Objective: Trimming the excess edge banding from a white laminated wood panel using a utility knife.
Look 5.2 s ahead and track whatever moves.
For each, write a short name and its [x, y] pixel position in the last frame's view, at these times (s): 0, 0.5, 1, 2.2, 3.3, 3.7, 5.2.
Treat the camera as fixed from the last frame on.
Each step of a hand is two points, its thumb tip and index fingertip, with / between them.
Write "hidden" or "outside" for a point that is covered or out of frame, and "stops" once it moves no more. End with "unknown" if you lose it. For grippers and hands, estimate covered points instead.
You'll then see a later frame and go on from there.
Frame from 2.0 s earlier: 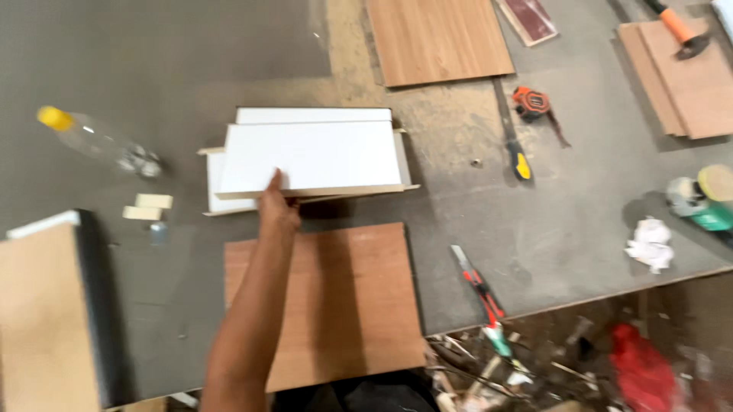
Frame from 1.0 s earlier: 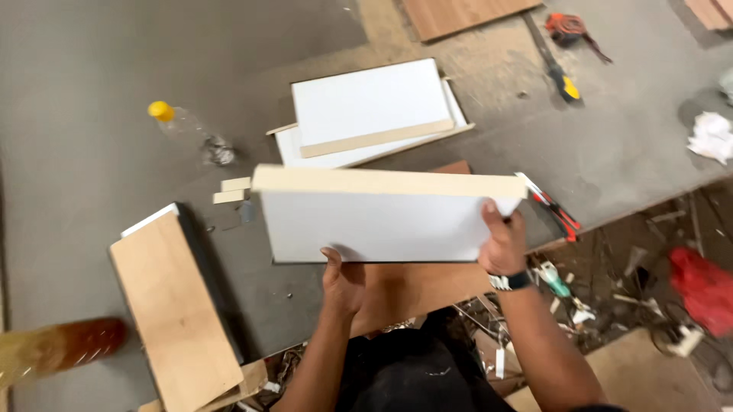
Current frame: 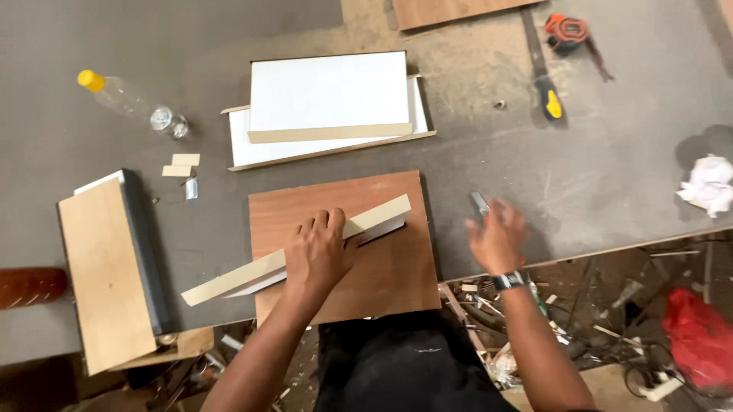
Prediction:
white laminated wood panel: [302, 253] [309, 256] [318, 255] [315, 255] [324, 251] [310, 255] [307, 304]
red and black utility knife: [484, 212] [452, 243] [425, 239] [430, 255] [431, 241] [431, 252] [495, 239]
left hand: [358, 243]/[335, 227] [388, 245]/[381, 202] [391, 234]/[376, 216] [399, 229]/[378, 224] [399, 227]/[378, 221] [395, 233]/[377, 221] [311, 306]/[287, 313]
right hand: [468, 219]/[491, 200] [451, 264]/[451, 228] [430, 263]/[422, 236] [437, 279]/[425, 248] [429, 266]/[420, 234] [436, 279]/[429, 260] [428, 237]/[419, 259]

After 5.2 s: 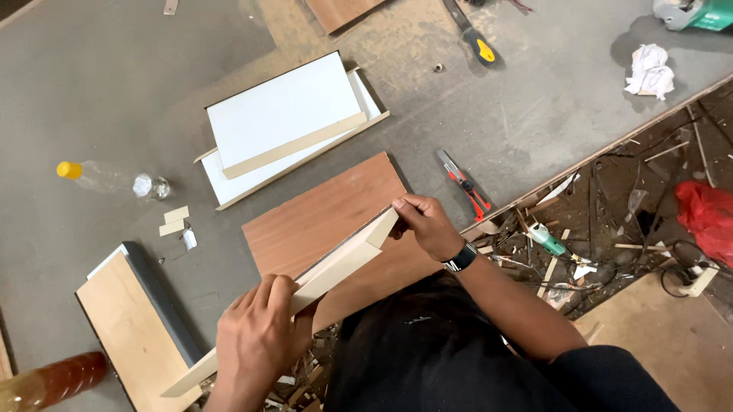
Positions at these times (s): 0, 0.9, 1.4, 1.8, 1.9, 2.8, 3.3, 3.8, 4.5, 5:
white laminated wood panel: [304, 293] [304, 278] [305, 263] [308, 309] [317, 324] [293, 257] [303, 236] [307, 233] stops
red and black utility knife: [464, 184] [464, 184] [464, 184] [464, 184] [464, 184] [464, 184] [458, 177] [427, 219] [414, 217] [413, 216]
left hand: [306, 292]/[285, 304] [290, 306]/[236, 301] [324, 282]/[298, 246] [319, 254]/[321, 248] [329, 265]/[330, 260] [340, 245]/[316, 202] [341, 240]/[309, 186] [343, 244]/[312, 179] stops
right hand: [394, 201]/[395, 223] [504, 254]/[527, 271] [417, 271]/[408, 225] [402, 261]/[397, 224] [411, 293]/[365, 266] [359, 215]/[364, 205] [459, 197]/[470, 179] [430, 244]/[428, 209] [421, 242]/[414, 225] [419, 242]/[405, 220]

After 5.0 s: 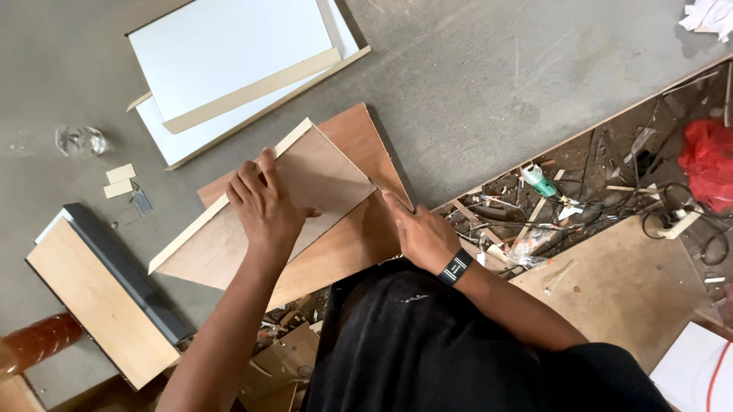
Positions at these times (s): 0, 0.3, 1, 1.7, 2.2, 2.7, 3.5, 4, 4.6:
white laminated wood panel: [268, 211] [267, 211] [267, 212] [271, 208] [266, 211] [267, 214] [270, 209] [262, 215] [269, 262]
red and black utility knife: [395, 199] [395, 202] [400, 203] [396, 202] [400, 211] [413, 229] [394, 195] [455, 184] [483, 142]
left hand: [316, 217]/[267, 152] [317, 216]/[268, 153] [317, 219]/[268, 156] [320, 217]/[269, 154] [317, 218]/[271, 156] [314, 217]/[265, 157] [317, 215]/[266, 156] [307, 208]/[257, 157] [271, 253]/[230, 251]
right hand: [402, 227]/[387, 197] [401, 230]/[386, 199] [405, 225]/[394, 197] [401, 227]/[383, 193] [413, 240]/[392, 209] [420, 253]/[406, 227] [401, 220]/[387, 197] [450, 203]/[458, 188] [376, 211]/[367, 188]

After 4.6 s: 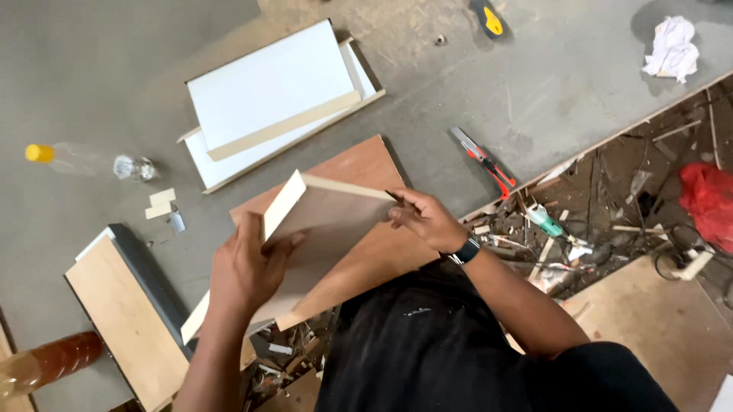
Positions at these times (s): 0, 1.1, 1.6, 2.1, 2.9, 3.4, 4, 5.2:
white laminated wood panel: [295, 252] [250, 334] [277, 317] [295, 286] [179, 218] [250, 245] [297, 265] [317, 240]
red and black utility knife: [484, 161] [484, 161] [484, 161] [484, 161] [484, 161] [484, 161] [484, 161] [469, 147]
left hand: [298, 242]/[264, 238] [229, 349]/[182, 338] [254, 331]/[210, 324] [266, 313]/[216, 304] [114, 264]/[124, 239] [179, 283]/[212, 263] [341, 318]/[299, 269] [346, 283]/[328, 221]
right hand: [390, 210]/[382, 193] [377, 286]/[353, 267] [398, 258]/[396, 263] [425, 206]/[418, 210] [487, 215]/[489, 196] [347, 244]/[346, 215] [362, 205]/[358, 208] [477, 169]/[487, 157]

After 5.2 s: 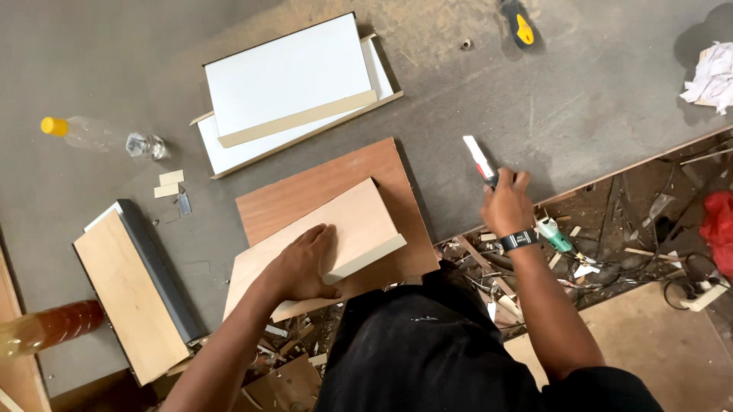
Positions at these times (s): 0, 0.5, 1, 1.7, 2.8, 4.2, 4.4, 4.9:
red and black utility knife: [483, 165] [388, 198] [386, 196] [382, 198] [390, 204] [398, 209] [390, 204] [386, 205]
left hand: [340, 296]/[330, 230] [339, 297]/[334, 228] [329, 291]/[334, 226] stops
right hand: [488, 188]/[500, 177] [398, 238]/[391, 197] [394, 241]/[385, 192] [384, 260]/[382, 197] [403, 241]/[395, 200] [413, 243]/[403, 210] [406, 241]/[394, 201] [394, 250]/[390, 201]

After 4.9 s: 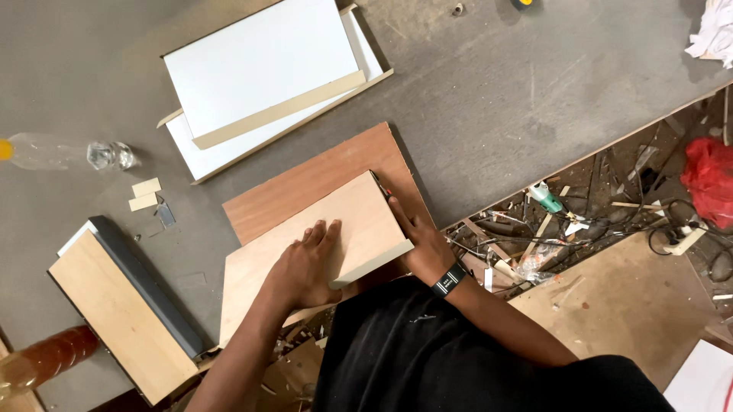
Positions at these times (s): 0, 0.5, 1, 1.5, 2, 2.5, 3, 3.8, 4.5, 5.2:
white laminated wood panel: [315, 252] [311, 252] [317, 264] [320, 270] [318, 263] [312, 273] [300, 269] [297, 276] [302, 273] [301, 264]
red and black utility knife: [389, 198] [402, 217] [420, 208] [467, 148] [471, 157] [471, 157] [471, 157] [471, 157] [471, 157] [474, 143]
left hand: [341, 296]/[338, 222] [341, 297]/[335, 221] [359, 309]/[346, 230] [356, 308]/[349, 240] [369, 307]/[336, 243] [304, 258]/[275, 237] [316, 266]/[295, 260] [319, 273]/[294, 277] [323, 275]/[304, 269] [363, 231]/[351, 219]
right hand: [403, 245]/[395, 195] [412, 250]/[398, 207] [438, 231]/[440, 223] [442, 184]/[453, 170] [385, 218]/[388, 207] [394, 231]/[387, 208] [396, 229]/[394, 194] [399, 233]/[393, 227] [525, 200]/[526, 202] [472, 166]/[486, 146]

